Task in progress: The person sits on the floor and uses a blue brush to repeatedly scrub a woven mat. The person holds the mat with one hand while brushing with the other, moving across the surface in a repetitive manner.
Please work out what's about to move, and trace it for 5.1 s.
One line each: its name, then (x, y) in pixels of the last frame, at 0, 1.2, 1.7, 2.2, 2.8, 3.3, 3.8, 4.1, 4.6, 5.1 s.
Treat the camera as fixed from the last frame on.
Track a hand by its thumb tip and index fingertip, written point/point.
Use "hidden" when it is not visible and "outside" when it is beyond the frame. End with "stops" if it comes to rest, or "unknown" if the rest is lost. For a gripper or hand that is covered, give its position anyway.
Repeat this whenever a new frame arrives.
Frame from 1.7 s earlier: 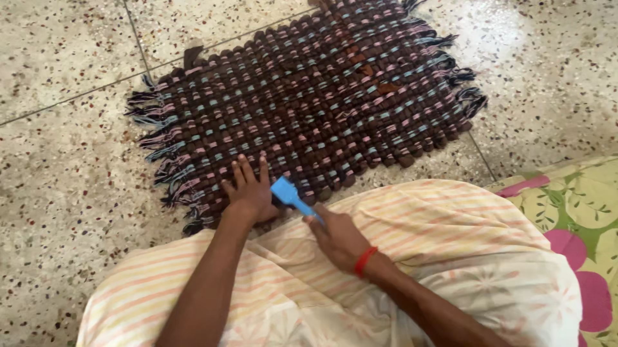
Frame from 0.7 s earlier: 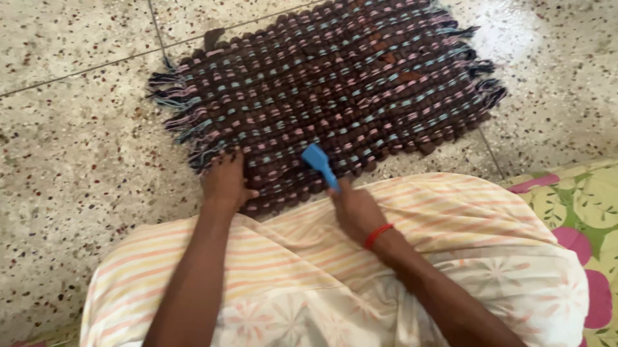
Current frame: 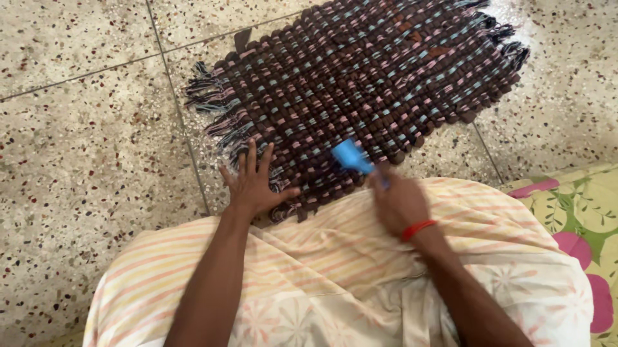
blue plastic brush: (363, 166) (302, 203) (307, 188) (303, 176) (339, 145) (309, 147) (276, 164) (300, 140) (282, 145) (261, 156)
brown woven mat with pink and blue stripes: (357, 89) (349, 93) (347, 97) (346, 97) (345, 96) (344, 99) (345, 99) (345, 100) (346, 100) (350, 101)
left hand: (296, 186)/(268, 143) (255, 158)/(244, 134) (254, 158)/(244, 139) (250, 159)/(245, 143) (252, 159)/(244, 140) (250, 161)/(241, 150) (253, 160)/(238, 146) (252, 160)/(231, 137) (253, 161)/(236, 141) (263, 166)/(247, 150)
right hand: (375, 173)/(379, 170) (320, 209)/(316, 196) (325, 193)/(326, 191) (318, 192)/(320, 189) (343, 157)/(348, 163) (317, 164)/(319, 174) (291, 178)/(298, 189) (311, 152)/(316, 161) (293, 160)/(297, 169) (273, 169)/(279, 176)

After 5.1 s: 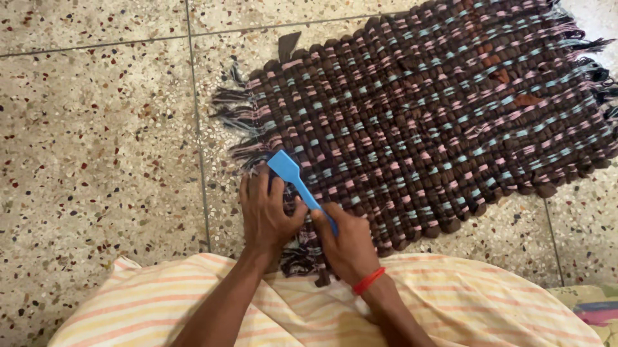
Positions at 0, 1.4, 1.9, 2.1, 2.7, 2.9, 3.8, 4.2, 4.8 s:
blue plastic brush: (302, 190) (333, 152) (304, 169) (317, 161) (298, 129) (293, 120) (294, 98) (373, 78) (355, 134)
brown woven mat with pink and blue stripes: (420, 138) (418, 136) (419, 130) (420, 125) (419, 117) (420, 119) (430, 119) stops
left hand: (299, 197)/(284, 176) (297, 186)/(278, 163) (264, 168)/(248, 151) (275, 143)/(253, 118) (271, 140)/(259, 115) (272, 141)/(259, 118) (276, 143)/(264, 120) (273, 142)/(270, 134) (270, 144)/(266, 127)
right hand: (316, 211)/(319, 216) (344, 178)/(345, 180) (319, 189)/(320, 194) (330, 182)/(329, 185) (319, 142)/(316, 150) (310, 137)/(312, 140) (304, 137)/(297, 121) (375, 108)/(364, 111) (381, 134)/(384, 143)

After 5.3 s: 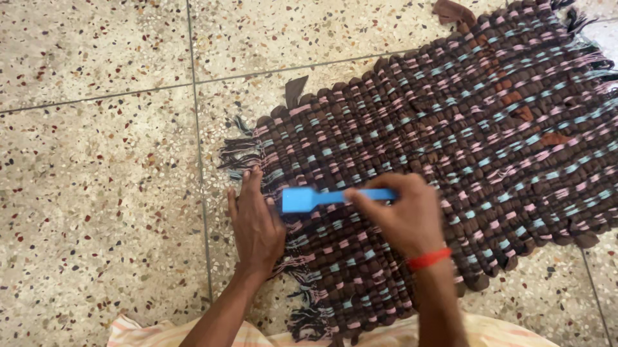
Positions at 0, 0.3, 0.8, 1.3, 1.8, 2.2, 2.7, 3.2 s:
blue plastic brush: (338, 197) (398, 156) (354, 165) (343, 185) (365, 189) (408, 169) (361, 172) (353, 166)
left hand: (267, 199)/(258, 171) (266, 200)/(259, 171) (262, 203)/(254, 170) (263, 198)/(260, 175) (286, 198)/(268, 176) (279, 195)/(273, 176) (268, 197)/(262, 173) (266, 196)/(263, 181)
right hand: (355, 193)/(368, 194) (414, 156)/(427, 162) (368, 171)/(386, 174) (363, 184)/(383, 187) (383, 188)/(398, 198) (424, 161)/(442, 175) (362, 182)/(392, 187) (359, 172)/(386, 181)

